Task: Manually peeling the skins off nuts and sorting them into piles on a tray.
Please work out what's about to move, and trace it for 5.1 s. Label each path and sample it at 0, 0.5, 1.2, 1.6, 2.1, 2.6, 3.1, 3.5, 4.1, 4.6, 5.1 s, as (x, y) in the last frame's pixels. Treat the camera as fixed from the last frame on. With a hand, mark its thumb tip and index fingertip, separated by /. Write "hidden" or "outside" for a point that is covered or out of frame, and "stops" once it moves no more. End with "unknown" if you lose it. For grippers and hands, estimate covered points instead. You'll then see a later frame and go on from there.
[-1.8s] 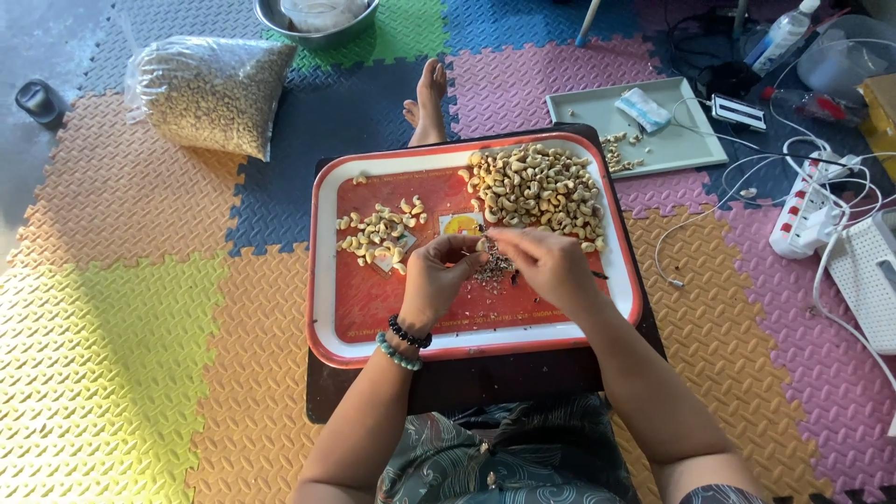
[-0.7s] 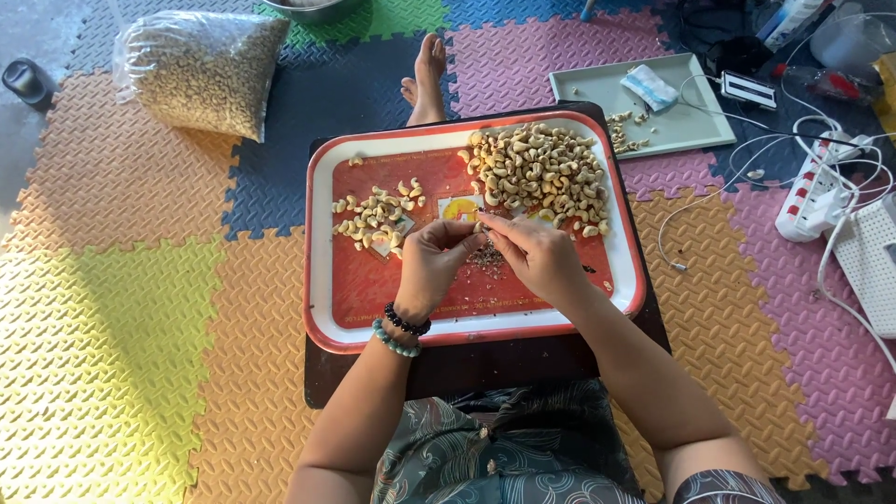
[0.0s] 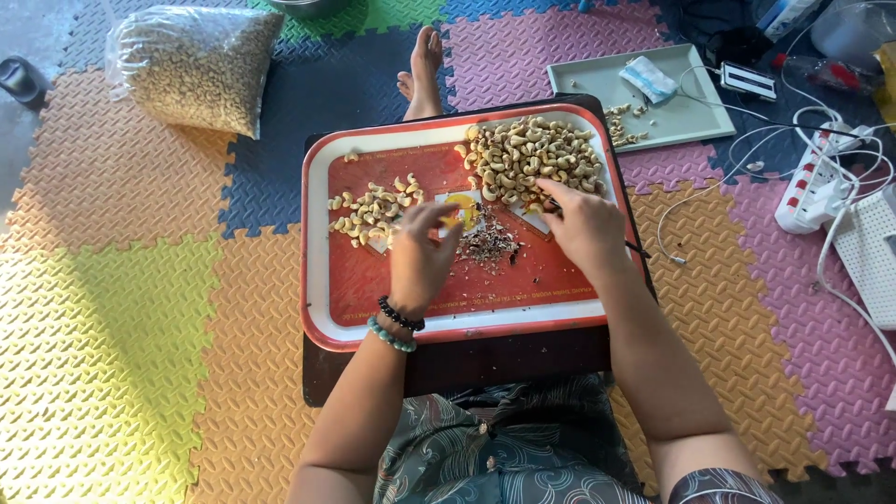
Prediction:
small dark-handled peeling knife: (599, 228) (531, 224) (520, 232) (525, 235) (528, 236) (538, 235) (528, 237) stops
cashew nut: hidden (500, 224) (475, 218) (475, 214) (473, 213) (476, 216) (475, 214) (470, 208) (477, 214) stops
left hand: (458, 222)/(457, 204) (493, 235)/(498, 215) (471, 223)/(476, 211) (471, 220)/(478, 213) (467, 216)/(475, 209) (471, 217)/(478, 211) (470, 215)/(478, 212) (464, 212)/(468, 201) (476, 219)/(474, 211) stops
right hand: (550, 218)/(539, 184) (499, 240)/(503, 190) (492, 229)/(481, 206) (492, 227)/(479, 209) (493, 228)/(482, 209) (493, 226)/(480, 215) (499, 222)/(484, 206) (495, 222)/(487, 201) stops

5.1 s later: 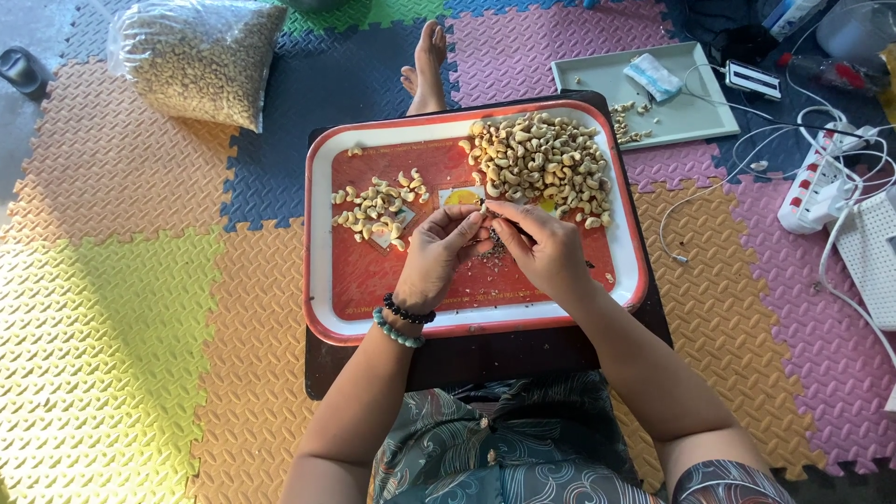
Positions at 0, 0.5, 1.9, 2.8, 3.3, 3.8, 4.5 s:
small dark-handled peeling knife: (529, 232) (529, 233) (620, 201) (533, 224) (527, 232) stops
cashew nut: (483, 210) (481, 208) hidden (388, 162) stops
left hand: (477, 215)/(479, 211) (473, 213)/(477, 210) (430, 197)/(427, 184) (483, 222)/(489, 212) (475, 220)/(474, 200) (482, 224)/(479, 207) (488, 226)/(482, 212)
right hand: (495, 221)/(489, 201) (497, 220)/(490, 198) (589, 178)/(587, 147) (490, 230)/(502, 181) (494, 221)/(483, 197) (496, 223)/(486, 203) (497, 221)/(485, 207)

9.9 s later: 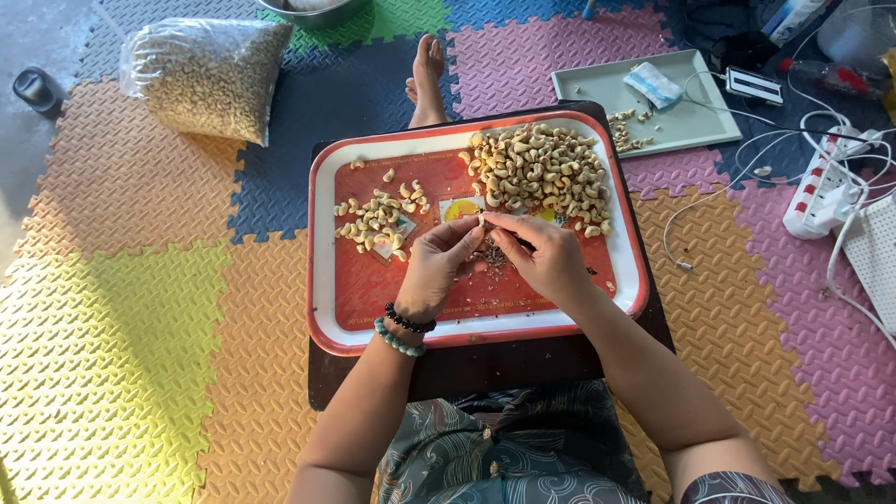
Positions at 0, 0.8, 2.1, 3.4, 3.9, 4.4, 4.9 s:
cashew nut: hidden hidden (523, 214) (472, 220) (477, 222) stops
left hand: (481, 230)/(480, 220) (482, 227)/(484, 218) (464, 216)/(471, 212) (471, 225)/(476, 212) (477, 226)/(478, 215) stops
right hand: (495, 233)/(487, 214) (496, 232)/(488, 214) (527, 204)/(519, 186) (505, 224)/(495, 198) (495, 227)/(489, 209) stops

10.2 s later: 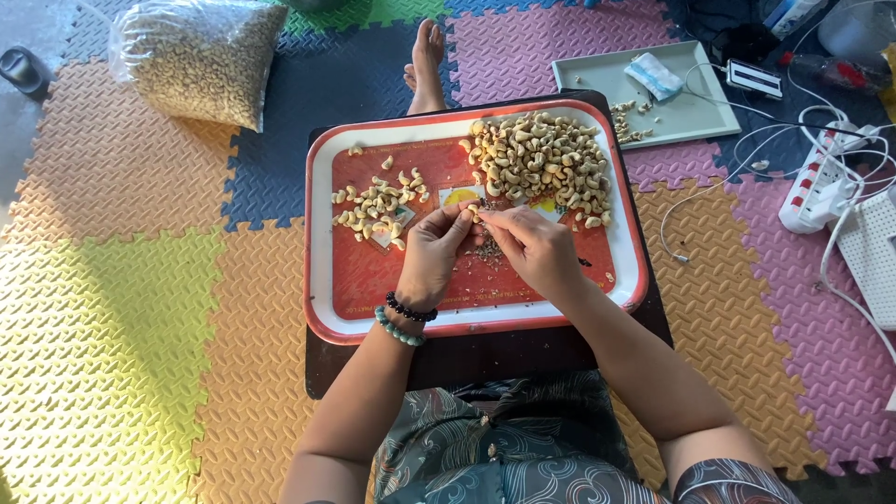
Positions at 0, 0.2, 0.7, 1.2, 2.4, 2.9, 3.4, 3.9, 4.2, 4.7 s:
small dark-handled peeling knife: (528, 237) (527, 235) (546, 231) (606, 216) (531, 231) (532, 233) (545, 231) (539, 231) (530, 231) (529, 230)
left hand: (466, 214)/(473, 205) (466, 213)/(472, 204) (460, 209)/(466, 205) (453, 209)/(457, 195) (479, 223)/(480, 204) (481, 223)/(483, 210) stops
right hand: (490, 222)/(478, 214) (495, 219)/(484, 207) (509, 213)/(496, 204) (564, 206)/(558, 166) (497, 219)/(487, 198) (494, 222)/(483, 208) (496, 222)/(484, 213) (502, 213)/(494, 203) (495, 222)/(489, 203) (498, 222)/(489, 210)

